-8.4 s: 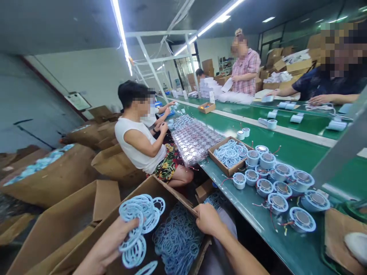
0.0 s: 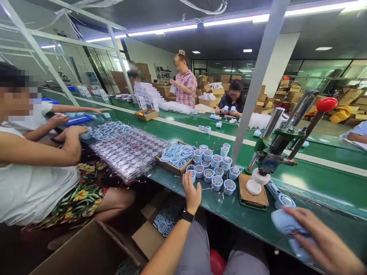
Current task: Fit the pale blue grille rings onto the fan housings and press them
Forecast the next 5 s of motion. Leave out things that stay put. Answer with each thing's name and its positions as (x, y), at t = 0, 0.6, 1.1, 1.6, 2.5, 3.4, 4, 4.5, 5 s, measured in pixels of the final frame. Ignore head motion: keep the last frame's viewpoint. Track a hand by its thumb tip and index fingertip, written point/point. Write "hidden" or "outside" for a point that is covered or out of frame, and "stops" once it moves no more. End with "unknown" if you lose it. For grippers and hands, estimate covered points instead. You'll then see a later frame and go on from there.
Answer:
pale blue grille ring: hidden hidden hidden hidden (230, 210) (242, 215) (240, 212) (239, 212) (243, 211)
left hand: (196, 182)/(193, 170) (194, 184)/(194, 171) (186, 168)/(189, 166) (195, 167)/(193, 164) (225, 210)/(232, 213) (239, 219)/(238, 190) (250, 225)/(231, 179) (251, 225)/(232, 178) (249, 223)/(235, 183)
right hand: (279, 231)/(267, 210) (200, 169)/(192, 162) (203, 174)/(197, 168) (192, 193)/(185, 183) (282, 203)/(295, 197) (283, 215)/(288, 205) (253, 210)/(244, 198) (254, 208)/(240, 198) (279, 214)/(272, 205)

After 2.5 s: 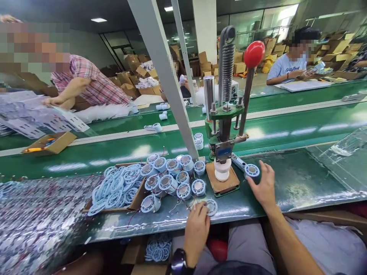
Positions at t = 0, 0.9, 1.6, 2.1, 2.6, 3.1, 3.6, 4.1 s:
pale blue grille ring: (210, 207) (214, 227) (210, 231) (209, 231) (212, 230) (216, 244) (219, 248) (212, 245)
left hand: (203, 215)/(211, 213) (212, 238)/(195, 217) (220, 259)/(178, 211) (221, 260)/(181, 207) (219, 254)/(184, 216) (221, 262)/(198, 241) unknown
right hand: (250, 174)/(258, 162) (253, 197)/(254, 181) (221, 227)/(209, 211) (221, 223)/(205, 214) (249, 201)/(241, 193) (229, 250)/(217, 225) (226, 239)/(215, 221) (229, 222)/(216, 211)

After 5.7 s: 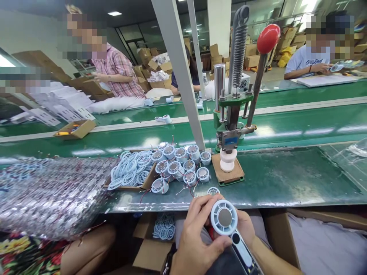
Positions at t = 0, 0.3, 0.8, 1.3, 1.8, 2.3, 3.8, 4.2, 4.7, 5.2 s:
pale blue handheld fan housing: (231, 229) (225, 262) outside outside (223, 230) (217, 218) (226, 234) (221, 220) (227, 237) (223, 241)
pale blue handheld fan housing: hidden (249, 136) (249, 136) (249, 136) (249, 136) (249, 136) (249, 136) (247, 143) (245, 151) (243, 157)
left hand: (232, 240)/(221, 197) (218, 261)/(212, 214) outside outside/(207, 252) (215, 237)/(208, 200) (207, 227)/(209, 203) (211, 241)/(226, 222) (223, 231)/(228, 214) (217, 237)/(234, 218) (210, 246)/(223, 217)

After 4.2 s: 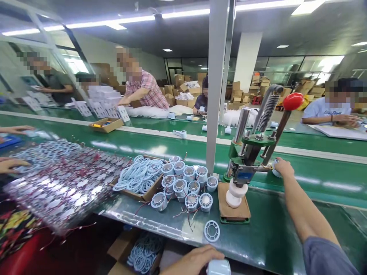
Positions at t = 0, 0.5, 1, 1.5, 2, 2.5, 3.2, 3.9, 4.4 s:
pale blue handheld fan housing: (218, 269) outside outside outside outside outside outside outside outside
pale blue handheld fan housing: (258, 180) (254, 187) (251, 194) stops
left hand: outside/(226, 263) outside/(233, 272) outside/(220, 265) outside/(210, 269) outside/(209, 252) outside/(207, 260) outside/(204, 269) outside outside

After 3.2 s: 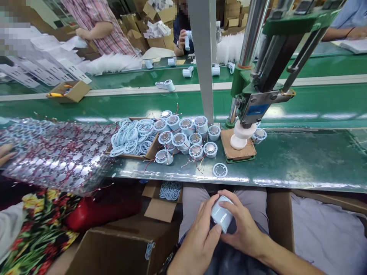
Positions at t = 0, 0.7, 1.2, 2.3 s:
pale blue handheld fan housing: (222, 215) (223, 221) (220, 216) (217, 222)
left hand: (217, 224)/(218, 196) (214, 228)/(219, 204) (212, 230)/(215, 201) (205, 222)/(208, 195)
right hand: (219, 228)/(218, 206) (225, 235)/(212, 210) (223, 229)/(208, 204) (211, 223)/(203, 201)

